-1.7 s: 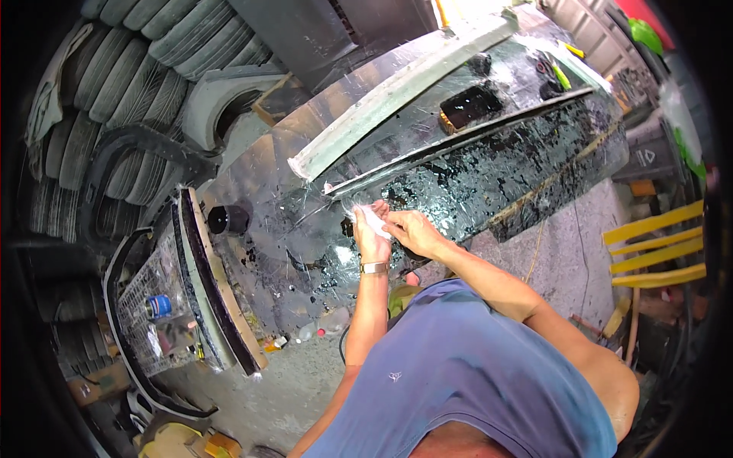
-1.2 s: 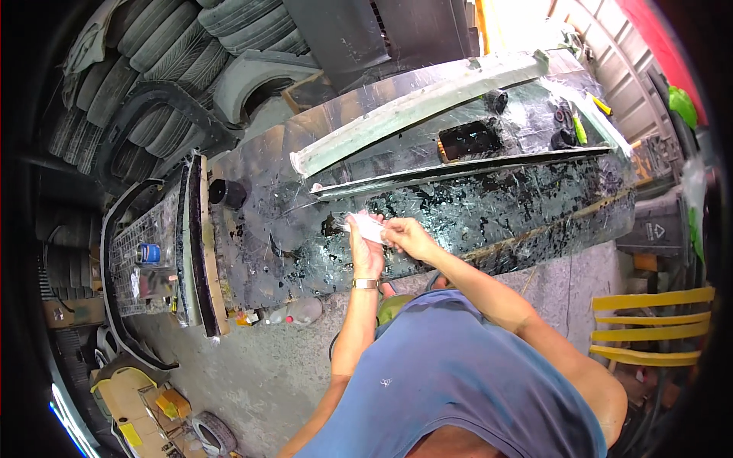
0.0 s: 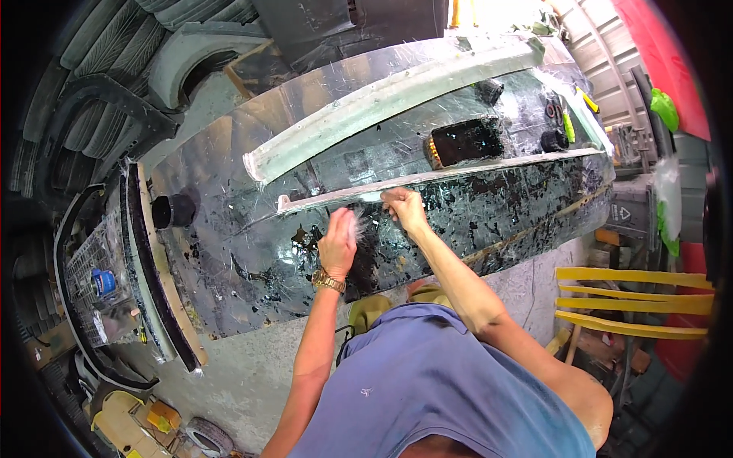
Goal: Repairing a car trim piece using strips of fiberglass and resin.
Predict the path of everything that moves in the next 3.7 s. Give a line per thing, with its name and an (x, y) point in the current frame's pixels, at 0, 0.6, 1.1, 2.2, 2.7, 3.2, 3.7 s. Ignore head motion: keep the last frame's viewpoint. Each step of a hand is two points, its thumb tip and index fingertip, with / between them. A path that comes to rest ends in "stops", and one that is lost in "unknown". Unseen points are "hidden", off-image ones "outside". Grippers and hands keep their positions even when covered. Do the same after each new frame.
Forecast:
white fiberglass bundle: (354, 226) (384, 216) (377, 215) (364, 234) (340, 246) (332, 228) (374, 223)
white fiberglass strip: hidden hidden hidden hidden (384, 234) (384, 221) (393, 218)
left hand: (351, 224)/(350, 212) (370, 222)/(376, 210) (369, 220)/(373, 209) (343, 220)/(363, 211) (319, 238)/(336, 233) (349, 222)/(348, 215) (390, 224)/(388, 223)
right hand: (381, 197)/(379, 199) (397, 208)/(391, 199) (393, 212)/(384, 190) (379, 246)/(377, 248) (400, 242)/(402, 250) (400, 223)/(406, 229) (403, 215)/(403, 221)

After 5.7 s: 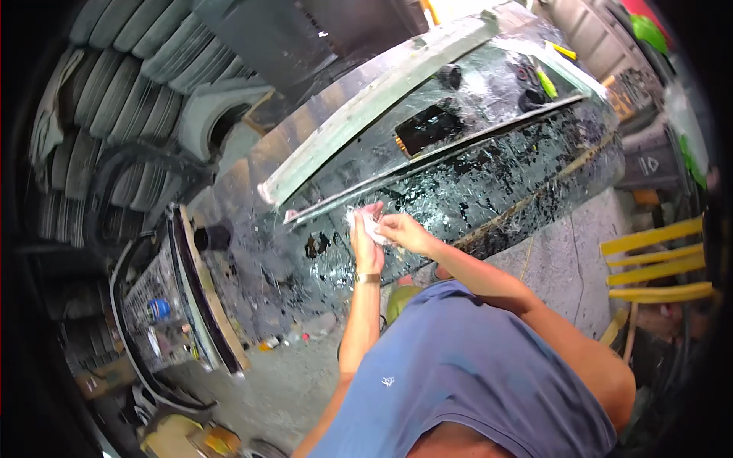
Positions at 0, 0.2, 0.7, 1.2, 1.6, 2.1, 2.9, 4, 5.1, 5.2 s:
white fiberglass bundle: (370, 226) (371, 233) (363, 242) (364, 232) (350, 229) (387, 226) (402, 208) (388, 214) (394, 214) (387, 224)
white fiberglass strip: hidden hidden (385, 231) (385, 240) (375, 235) (400, 219) (401, 185) hidden hidden hidden
left hand: (357, 215)/(375, 209) (348, 221)/(368, 213) (338, 236)/(357, 229) (351, 222)/(366, 225) (335, 221)/(346, 226) (397, 223)/(399, 223) (398, 210)/(400, 201) (389, 215)/(389, 206) (369, 204)/(387, 201) (365, 204)/(382, 207)
right hand: (379, 231)/(378, 234) (382, 240)/(383, 243) (401, 233)/(401, 237) (387, 235)/(385, 235) (389, 237)/(393, 239) (407, 221)/(408, 217) (401, 181)/(402, 186) (428, 202)/(421, 186) (403, 221)/(406, 227) (397, 222)/(401, 226)

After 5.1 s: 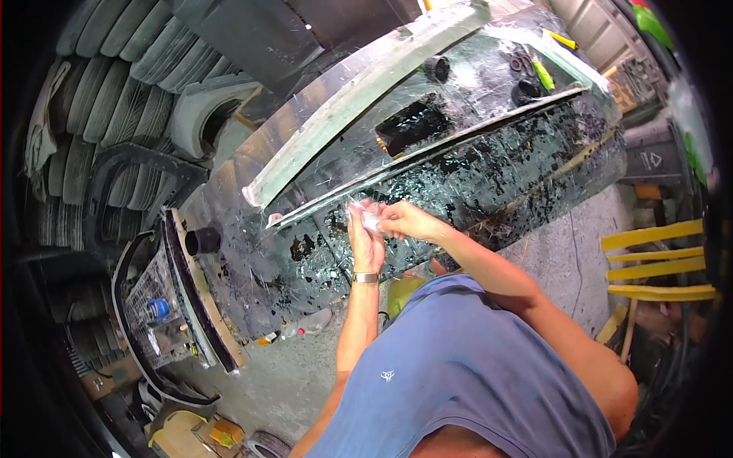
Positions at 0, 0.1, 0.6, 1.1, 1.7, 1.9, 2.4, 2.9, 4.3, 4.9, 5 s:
white fiberglass bundle: (368, 218) (362, 228) (353, 225) (373, 215) (391, 203) (395, 199) (399, 195) hidden hidden hidden hidden
white fiberglass strip: hidden hidden hidden (391, 209) (396, 174) (397, 172) (397, 174) hidden hidden hidden hidden
white fiberglass strip: hidden hidden hidden hidden hidden hidden hidden hidden (388, 208) (402, 174) (408, 170)
left hand: (341, 208)/(361, 204) (337, 209)/(355, 211) (324, 209)/(338, 216) (383, 212)/(386, 211) (388, 202)/(388, 194) (389, 198)/(390, 192) (396, 196)/(397, 189) (386, 199)/(385, 189) (339, 212)/(359, 214) (382, 192)/(388, 193) (399, 195)/(400, 192)
right hand: (377, 225)/(381, 230) (372, 225)/(376, 229) (369, 226)/(371, 227) (395, 208)/(398, 206) (398, 173)/(399, 178) (400, 171)/(401, 175) (412, 182)/(405, 172) (411, 188)/(401, 168) (404, 211)/(406, 217) (414, 174)/(414, 179) (416, 169)/(416, 173)

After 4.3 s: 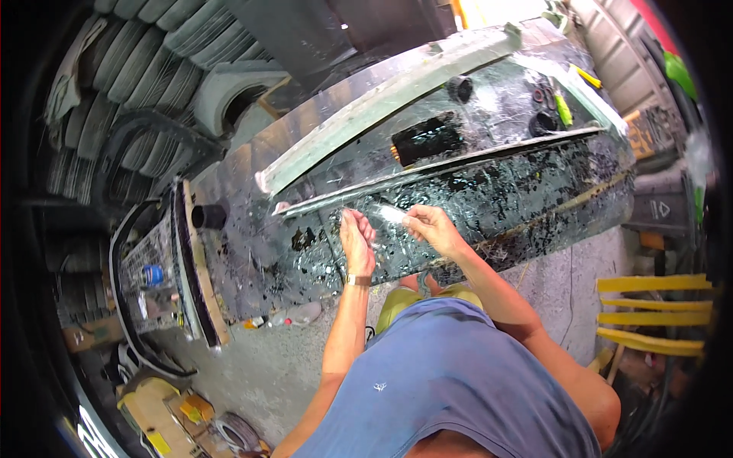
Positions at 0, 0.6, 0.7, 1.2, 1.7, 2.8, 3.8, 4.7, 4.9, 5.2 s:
white fiberglass bundle: hidden hidden hidden hidden hidden (452, 216) (489, 190) (476, 224) (468, 217) (445, 200)
white fiberglass strip: (392, 214) (412, 185) (418, 182) (428, 179) hidden hidden hidden hidden hidden hidden
left hand: (346, 210)/(364, 215) (390, 199)/(395, 201) (405, 205)/(406, 202) (425, 200)/(422, 194) (417, 198)/(415, 191) (430, 211)/(460, 203) (435, 204)/(466, 204) (474, 226)/(473, 220) (462, 222)/(463, 225) (438, 204)/(436, 202)
right hand: (407, 220)/(407, 226) (423, 188)/(423, 193) (426, 183)/(425, 187) (441, 184)/(438, 179) (439, 198)/(430, 174) (468, 224)/(466, 219) (501, 205)/(500, 205) (485, 225)/(483, 220) (476, 223)/(470, 214) (454, 197)/(453, 201)

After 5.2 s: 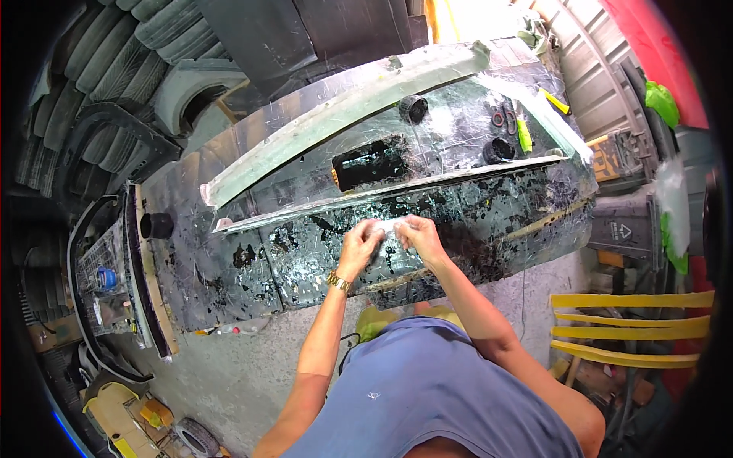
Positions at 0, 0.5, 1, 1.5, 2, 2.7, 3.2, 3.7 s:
white fiberglass bundle: (387, 227) (386, 202) (388, 200) hidden hidden hidden hidden hidden
left hand: (379, 231)/(377, 228) (382, 223)/(383, 213) (384, 220)/(384, 210) (378, 228)/(378, 216) (378, 225)/(382, 205) (457, 229)/(461, 222) (586, 329)/(588, 325) (615, 287)/(610, 275)
right hand: (397, 225)/(395, 227) (390, 197)/(389, 198) (399, 213)/(390, 195) (409, 224)/(405, 207) (406, 213)/(397, 193) (504, 259)/(506, 243) (581, 302)/(575, 287) (542, 385)/(545, 384)

